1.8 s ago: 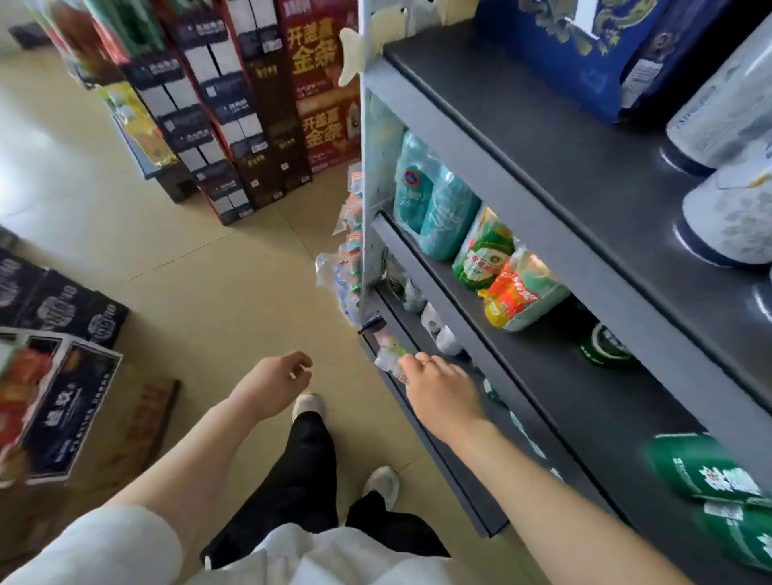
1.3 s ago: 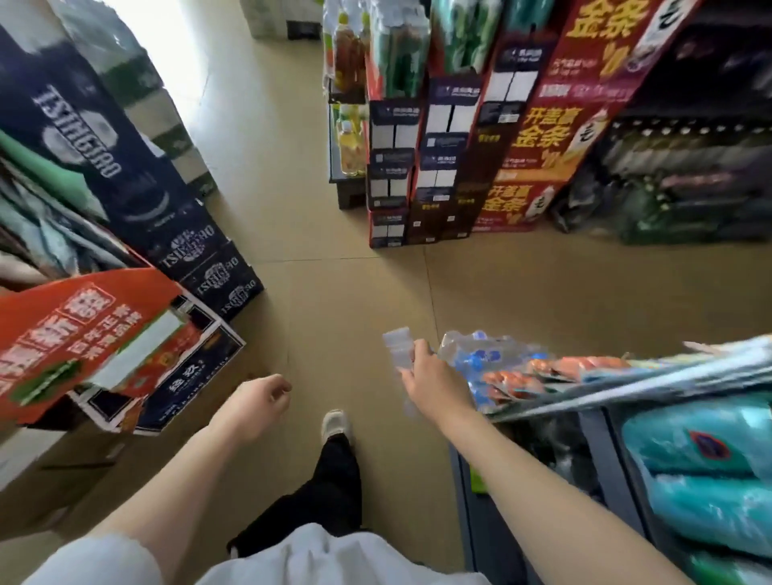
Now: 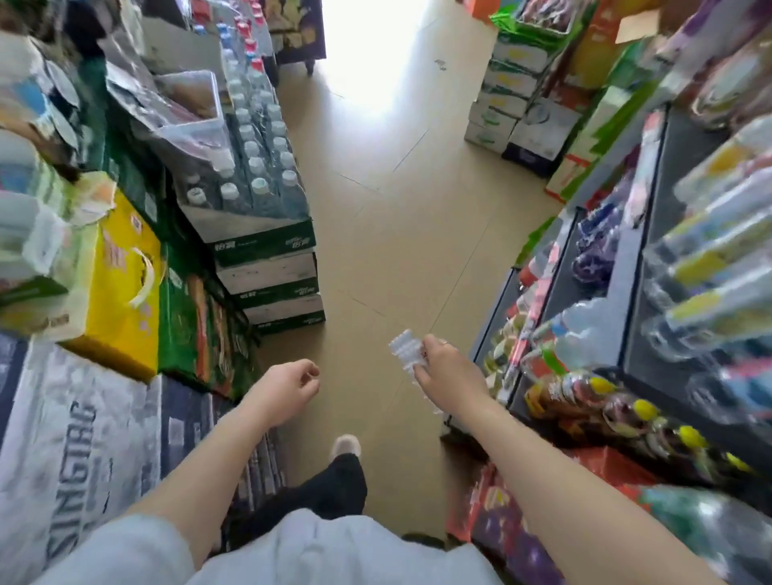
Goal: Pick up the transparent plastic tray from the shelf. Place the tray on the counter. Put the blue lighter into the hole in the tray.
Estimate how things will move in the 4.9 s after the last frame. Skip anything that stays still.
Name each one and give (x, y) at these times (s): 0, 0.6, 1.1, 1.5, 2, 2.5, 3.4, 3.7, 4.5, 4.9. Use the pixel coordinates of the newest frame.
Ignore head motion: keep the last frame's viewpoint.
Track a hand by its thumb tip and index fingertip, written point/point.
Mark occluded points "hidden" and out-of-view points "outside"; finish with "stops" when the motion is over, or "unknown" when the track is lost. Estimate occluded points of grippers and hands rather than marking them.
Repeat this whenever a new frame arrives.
transparent tray with oval holes: (414, 364) (448, 158) (391, 37) (371, 0) outside outside outside outside stops
left hand: (320, 378)/(321, 369) (382, 138)/(382, 140) (335, 65)/(333, 73) outside outside outside outside outside outside outside
right hand: (419, 363)/(424, 359) (451, 155)/(454, 152) (392, 35)/(396, 31) outside outside outside outside outside outside outside

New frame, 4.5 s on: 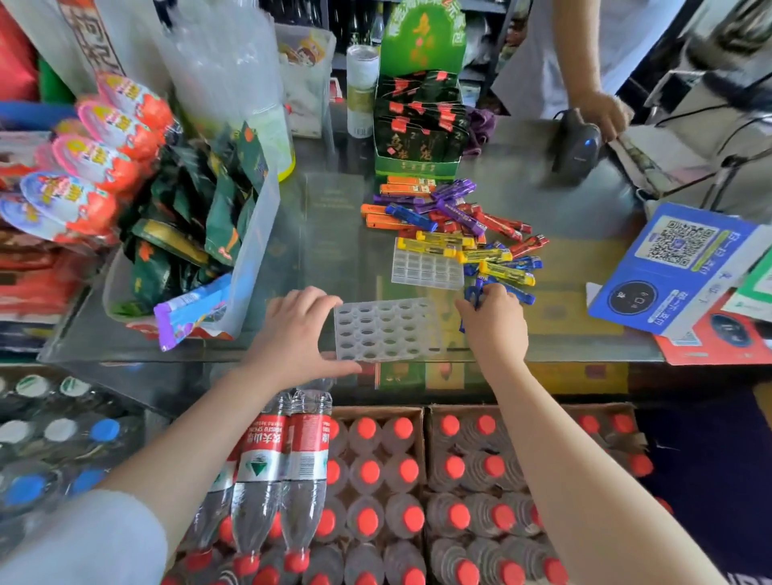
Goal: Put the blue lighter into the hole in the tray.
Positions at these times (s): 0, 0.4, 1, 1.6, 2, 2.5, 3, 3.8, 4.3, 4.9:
transparent tray with oval holes: (387, 330) (392, 333) (379, 336) (390, 328) (409, 319) (400, 324) (384, 330) (389, 323) (378, 328) (362, 329)
transparent tray with square grid: (428, 265) (428, 265) (428, 265) (428, 265) (428, 265) (428, 265) (428, 265) (428, 265) (402, 262) (355, 253)
blue lighter: (475, 293) (445, 286) (362, 293) (351, 291) stops
blue lighter: (514, 291) (514, 291) (514, 291) (514, 291) (497, 286) (437, 275) (364, 302) (347, 297) stops
left hand: (364, 367)/(339, 300) (370, 373)/(345, 298) (363, 361)/(344, 304) (372, 353)/(355, 296) (388, 350)/(364, 282) (372, 357)/(352, 291) (373, 357)/(350, 294) (358, 352)/(346, 291) (346, 355)/(339, 296) (328, 357)/(317, 297)
right hand: (463, 296)/(481, 298) (436, 292)/(441, 290) (353, 296)/(361, 293) (384, 297)/(387, 276) (511, 296)/(507, 280) (435, 281)/(434, 268) (364, 297)/(361, 287) (414, 270)/(419, 258) (389, 280)/(393, 249) (361, 256)/(352, 229)

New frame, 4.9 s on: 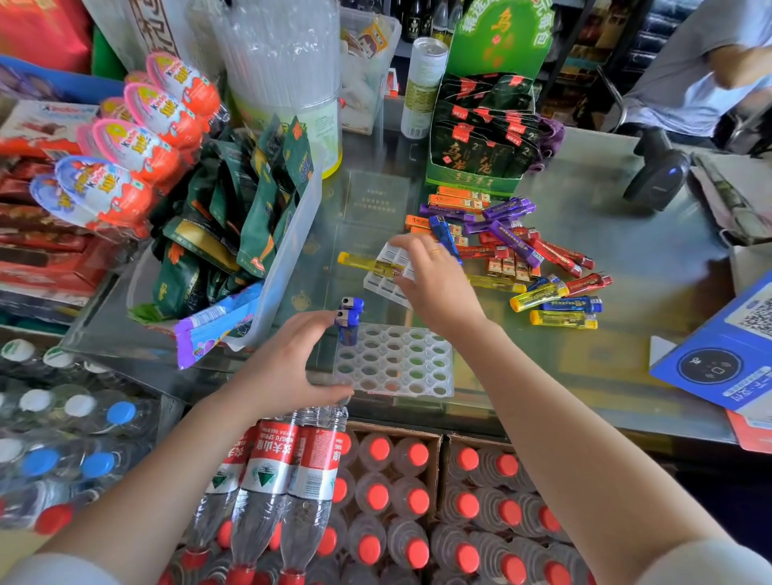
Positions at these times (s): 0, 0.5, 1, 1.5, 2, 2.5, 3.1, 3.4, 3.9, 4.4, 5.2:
transparent tray with oval holes: (393, 359) (396, 358) (435, 356) (416, 339) (431, 359) (457, 352) (442, 354) (409, 354) (415, 349) (427, 341) (426, 331)
transparent tray with square grid: (396, 274) (410, 272) (546, 362) (526, 342) (568, 367) stops
blue lighter: (572, 305) (572, 305) (572, 305) (572, 305) (566, 305) (562, 305) (455, 320) (399, 332) (375, 327) (387, 307) (387, 307)
left hand: (352, 386)/(349, 317) (356, 386)/(356, 317) (398, 379)/(402, 311) (382, 370)/(369, 305) (396, 382)/(395, 310) (420, 378)/(418, 316) (414, 386)/(398, 313) (394, 386)/(370, 312) (383, 380)/(374, 305) (392, 370)/(380, 293) (388, 361)/(378, 285)
right hand: (401, 275)/(395, 245) (437, 293)/(438, 283) (574, 397)/(573, 386) (552, 370)/(541, 339) (562, 307)/(543, 299) (578, 303)/(568, 288) (463, 324)/(470, 311) (406, 336)/(407, 322) (375, 335)/(381, 324) (490, 302)/(483, 296) (441, 252)/(438, 240)

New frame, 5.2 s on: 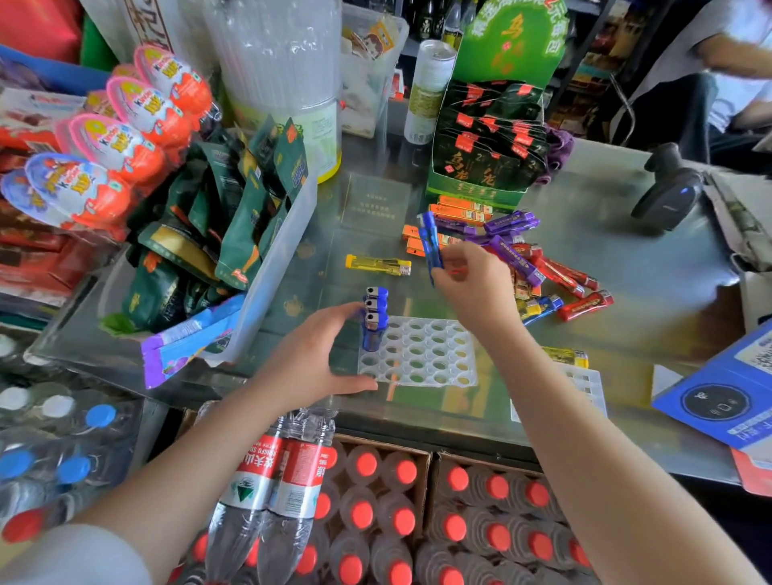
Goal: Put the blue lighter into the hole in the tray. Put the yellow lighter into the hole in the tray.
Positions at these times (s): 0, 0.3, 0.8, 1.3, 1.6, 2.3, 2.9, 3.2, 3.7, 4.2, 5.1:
transparent tray with oval holes: (417, 351) (408, 350) (417, 350) (418, 349) (413, 350) (436, 359) (428, 355) (423, 361) (424, 359) (417, 356) (402, 354)
blue lighter: (431, 245) (414, 330) (378, 339) stops
blue lighter: (540, 310) (540, 310) (540, 310) (540, 310) (540, 310) (541, 306) (435, 353) (392, 375) (377, 380) (373, 369) (373, 369)
yellow lighter: (378, 265) (378, 265) (378, 265) (378, 265) (378, 265) (378, 265) (378, 265) (378, 265) (378, 265) (378, 265) (412, 290)
left hand: (375, 381)/(370, 300) (380, 381)/(368, 299) (378, 379)/(369, 304) (376, 379)/(370, 302) (380, 378)/(371, 302) (397, 383)/(399, 316) (394, 388)/(383, 313) (383, 396)/(379, 319) (382, 391)/(381, 322) (376, 380)/(381, 315) (361, 380)/(361, 300)
right hand: (438, 267)/(435, 254) (402, 351)/(400, 339) (379, 355)/(376, 342) (376, 357)/(380, 349) (421, 343)/(426, 332) (535, 310)/(558, 300) (421, 359)/(416, 351) (385, 382)/(394, 366) (375, 383)/(388, 374) (419, 287)/(403, 274) (417, 291)/(420, 280)

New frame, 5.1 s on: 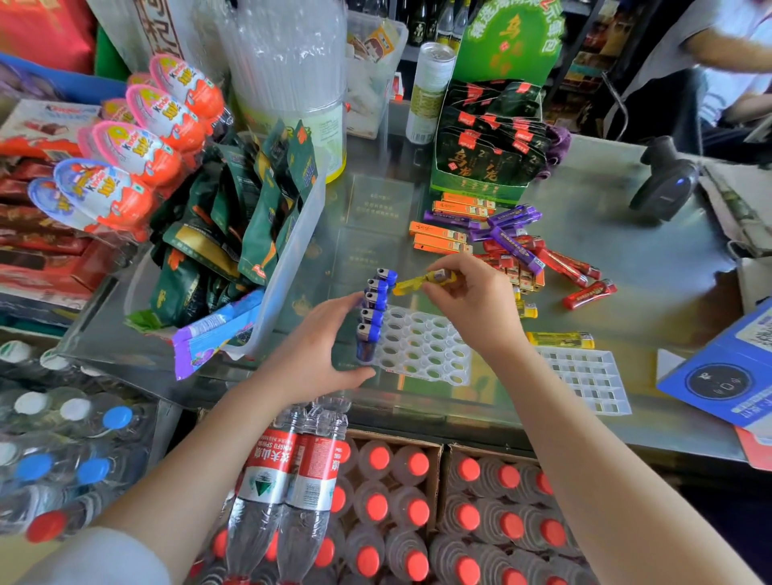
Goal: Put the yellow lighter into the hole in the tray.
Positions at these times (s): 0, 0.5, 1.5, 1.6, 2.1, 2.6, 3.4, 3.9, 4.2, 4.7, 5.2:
transparent tray with oval holes: (415, 344) (416, 342) (441, 345) (442, 346) (432, 349) (432, 350) (429, 349) (433, 349) (439, 344) (427, 353) (428, 358)
yellow lighter: (422, 282) (402, 297) (424, 300) stops
yellow lighter: (522, 310) (522, 310) (496, 292) (486, 319) (449, 316) (433, 314) (427, 313) (426, 314) (422, 323) stops
yellow lighter: (492, 293) (492, 293) (492, 293) (492, 293) (492, 293) (492, 293) (492, 293) (492, 293) (481, 289) (460, 311) (444, 283)
left hand: (375, 371)/(373, 293) (384, 376)/(382, 313) (399, 373)/(401, 306) (400, 374)/(401, 307) (401, 378)/(399, 310) (402, 377)/(406, 312) (396, 378)/(398, 305) (396, 377)/(397, 306) (396, 373)/(398, 302) (381, 382)/(384, 312) (384, 390)/(387, 321)
right hand: (427, 283)/(430, 273) (398, 296)/(402, 276) (487, 298)/(483, 283) (480, 301)/(472, 298) (425, 321)/(430, 332) (421, 322)/(439, 327) (408, 331)/(436, 330) (407, 326)/(422, 302) (484, 294)/(475, 271) (475, 304)/(445, 304) (444, 295)/(454, 305)

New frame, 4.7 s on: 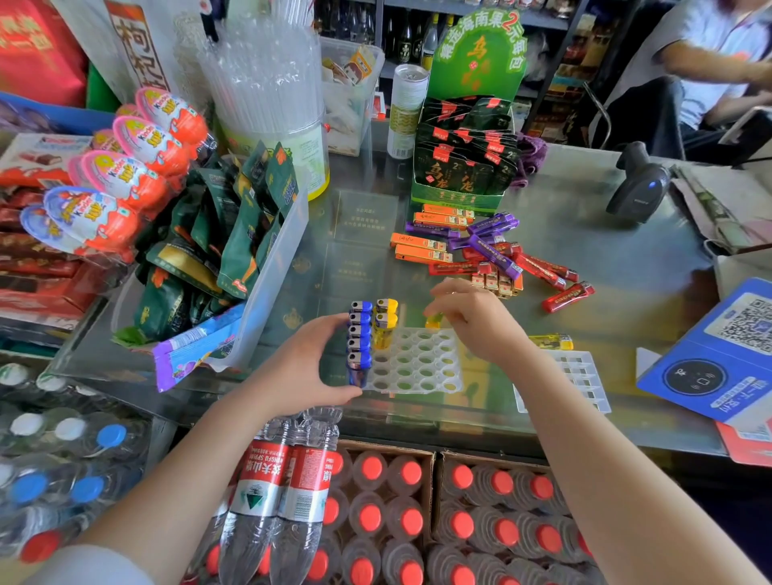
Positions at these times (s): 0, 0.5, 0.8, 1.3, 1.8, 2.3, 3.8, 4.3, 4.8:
transparent tray with oval holes: (408, 359) (407, 364) (403, 364) (407, 362) (416, 360) (436, 355) (429, 363) (427, 364) (421, 366)
yellow lighter: (438, 317) (422, 289) (416, 329) (389, 339) (407, 333) (407, 340) stops
yellow lighter: (550, 343) (550, 343) (550, 343) (550, 343) (550, 343) (542, 345) (493, 307) (470, 297) (437, 330)
left hand: (363, 389)/(365, 321) (366, 397)/(366, 329) (373, 393)/(370, 323) (374, 388)/(376, 317) (382, 384)/(383, 316) (396, 379)/(398, 317) (386, 388)/(395, 333) (385, 388)/(392, 328) (386, 388)/(388, 326)
right hand: (456, 310)/(426, 311) (426, 302)/(435, 312) (405, 338)/(420, 340) (385, 355)/(400, 348) (395, 344)/(408, 339) (510, 343)/(497, 334) (476, 308)/(514, 300) (460, 312)/(456, 313) (428, 340)/(427, 330)

